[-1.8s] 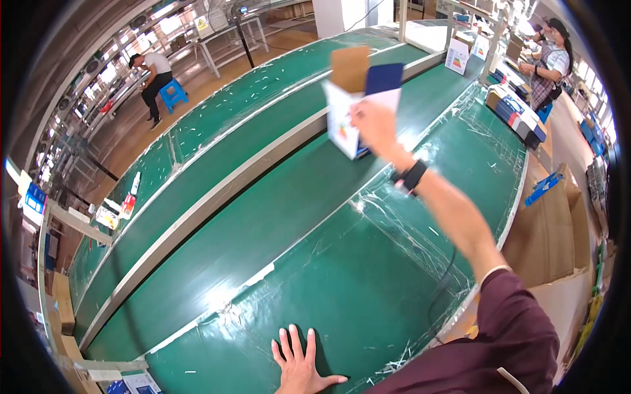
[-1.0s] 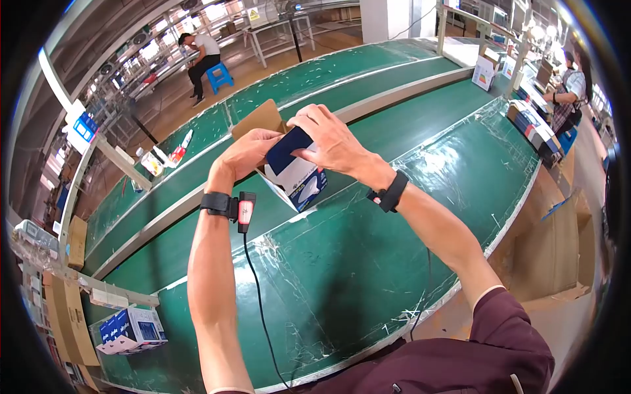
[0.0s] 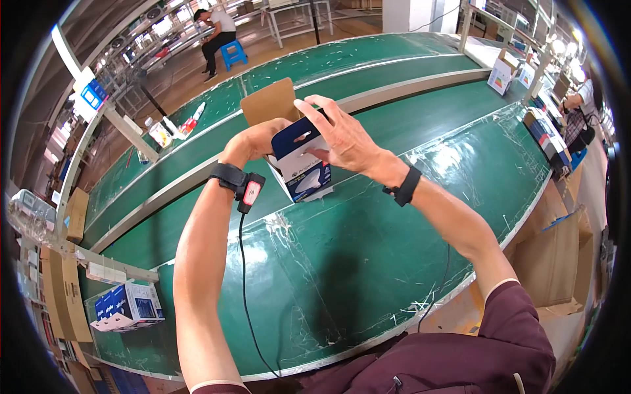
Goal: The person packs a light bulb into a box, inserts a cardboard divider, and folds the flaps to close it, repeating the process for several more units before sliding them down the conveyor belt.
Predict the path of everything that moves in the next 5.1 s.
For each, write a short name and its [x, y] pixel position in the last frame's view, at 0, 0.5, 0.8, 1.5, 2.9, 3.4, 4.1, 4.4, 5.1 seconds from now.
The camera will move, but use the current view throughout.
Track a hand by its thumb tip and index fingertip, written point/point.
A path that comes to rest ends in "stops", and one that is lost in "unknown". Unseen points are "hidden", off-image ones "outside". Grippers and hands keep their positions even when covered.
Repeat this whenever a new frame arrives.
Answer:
blue and white light bulb box: [301, 167] [294, 167] [274, 177] [238, 204] [228, 184] [216, 189] [217, 191] [210, 193] [189, 213]
left hand: [302, 143]/[303, 141] [207, 120]/[209, 112] [277, 193]/[259, 153] [264, 196]/[259, 190] [236, 201]/[226, 174] [224, 201]/[195, 180] [205, 193]/[191, 182] [196, 188]/[197, 180] [213, 174]/[177, 179]
right hand: [315, 148]/[301, 103] [300, 136]/[287, 116] [273, 153]/[271, 147] [289, 189]/[293, 182] [221, 172]/[217, 164] [228, 185]/[214, 178] [219, 178]/[224, 158] [217, 177]/[223, 156] [221, 163]/[215, 169]

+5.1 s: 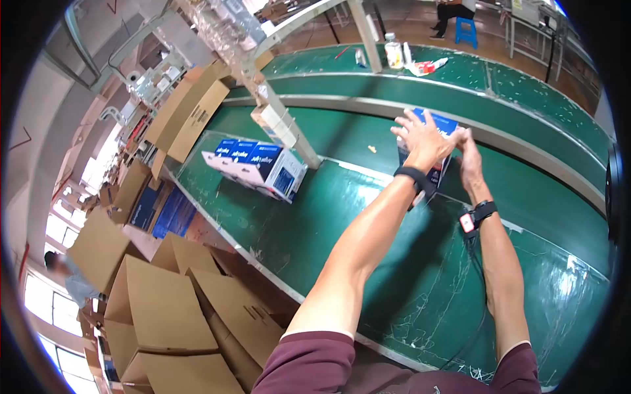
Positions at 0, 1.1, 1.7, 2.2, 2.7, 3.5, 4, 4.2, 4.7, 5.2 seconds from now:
blue and white light bulb box: [426, 148] [223, 200] hidden hidden hidden [224, 192] stops
blue and white light bulb box: hidden hidden hidden hidden hidden [569, 197] [556, 198] [553, 201] [544, 199] [546, 193]
left hand: [462, 134]/[419, 108] [224, 200]/[200, 177] unknown
right hand: [469, 130]/[454, 128] [501, 273]/[501, 259] unknown

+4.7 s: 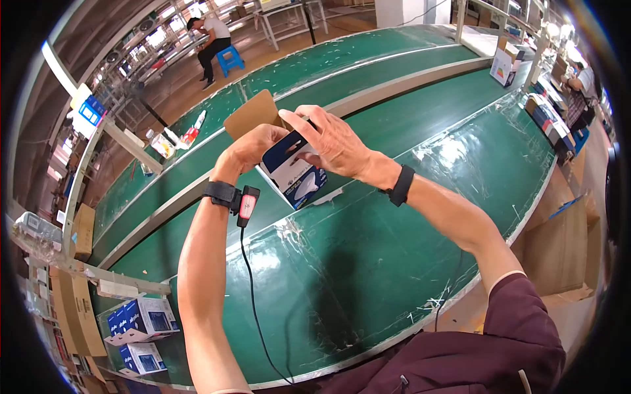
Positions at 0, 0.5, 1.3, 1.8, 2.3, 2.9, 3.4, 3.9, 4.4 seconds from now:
blue and white light bulb box: [298, 173] [286, 173] [275, 187] [272, 183] [263, 177] [257, 175] [199, 231] [201, 231] [227, 201]
left hand: [296, 152]/[298, 150] [224, 163]/[197, 135] [271, 194]/[266, 185] [268, 195]/[266, 181] [264, 199]/[265, 186] [277, 195]/[277, 175] [259, 204]/[247, 174] [247, 212]/[223, 186] [236, 212]/[233, 197]
right hand: [304, 156]/[284, 113] [273, 135]/[270, 127] [302, 177]/[297, 173] [292, 141]/[285, 130] [275, 147]/[262, 144] [287, 144]/[280, 132] [239, 168]/[238, 161] [256, 187]/[247, 185] [260, 216]/[251, 205]

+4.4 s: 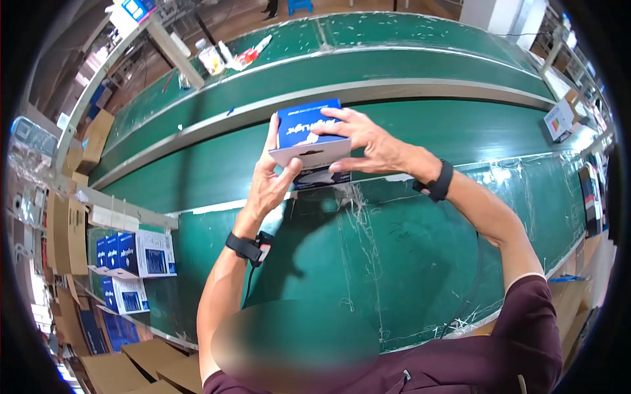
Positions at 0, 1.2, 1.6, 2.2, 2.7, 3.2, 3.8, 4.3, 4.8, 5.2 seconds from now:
blue and white light bulb box: [314, 146] [343, 133] [327, 134] [304, 143] [142, 347] [128, 299] hidden hidden hidden hidden
blue and white light bulb box: [562, 120] [562, 120] [562, 120] [562, 120] [562, 120] [562, 120] [562, 120] [551, 124] [529, 131] [482, 147]
left hand: [304, 160]/[304, 140] [318, 116]/[320, 108] [311, 106]/[298, 106] [333, 121]/[276, 99] [163, 317]/[122, 294] [145, 296]/[107, 275] unknown
right hand: [335, 175]/[326, 157] [359, 113]/[361, 88] [339, 106]/[338, 87] [358, 99]/[332, 101] [414, 157]/[400, 152] [241, 116]/[245, 99] unknown

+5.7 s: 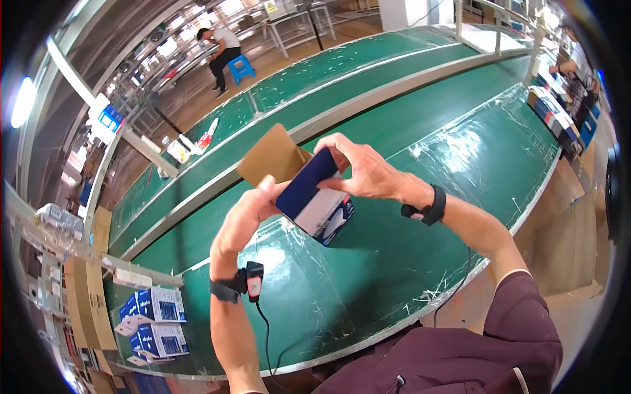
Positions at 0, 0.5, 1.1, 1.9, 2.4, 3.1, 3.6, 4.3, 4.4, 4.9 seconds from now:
blue and white light bulb box: [317, 205] [315, 220] [319, 219] [313, 219] [323, 223] [333, 225] [329, 224] stops
left hand: [276, 180]/[300, 189] [307, 200]/[316, 196] [328, 203]/[327, 201] [252, 217]/[227, 185] [320, 233]/[311, 219] [325, 244]/[323, 235] [337, 250]/[332, 211] [322, 253]/[297, 231] [325, 253]/[318, 232] [318, 230]/[289, 210]
right hand: [325, 188]/[319, 151] [318, 201]/[323, 160] [334, 209]/[341, 154] [297, 178]/[295, 168] [349, 222]/[337, 212] [349, 165]/[342, 150] [333, 172]/[315, 176] [344, 234]/[335, 232] [346, 229]/[337, 234] [346, 219]/[337, 189]

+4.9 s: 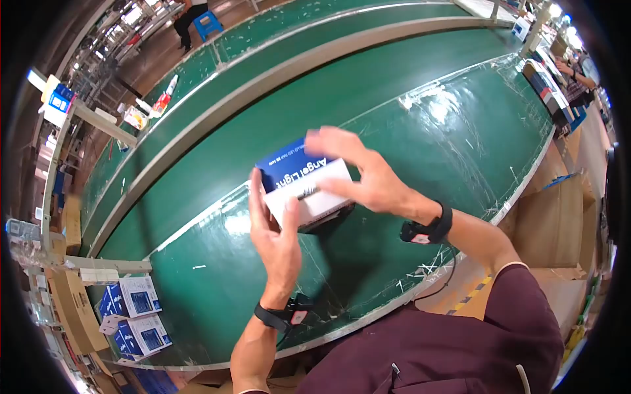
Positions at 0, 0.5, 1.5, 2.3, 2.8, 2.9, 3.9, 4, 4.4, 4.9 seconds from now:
blue and white light bulb box: [307, 189] [306, 191] [263, 249] [161, 341] [156, 343] stops
left hand: [293, 202]/[255, 176] [329, 163]/[301, 135] [290, 242]/[236, 190] [163, 340]/[135, 325] [292, 252]/[283, 227] [325, 246]/[320, 219] [301, 191]/[309, 214] [308, 194]/[315, 215] [316, 207]/[320, 225] [314, 202]/[320, 228]
right hand: [329, 185]/[317, 146] [342, 150]/[323, 133] [355, 170]/[321, 173] [319, 176]/[312, 174] [340, 150]/[320, 155] [337, 152]/[315, 157] [342, 141]/[327, 141] [331, 141]/[319, 140] [305, 158]/[299, 154] [296, 164]/[288, 163]

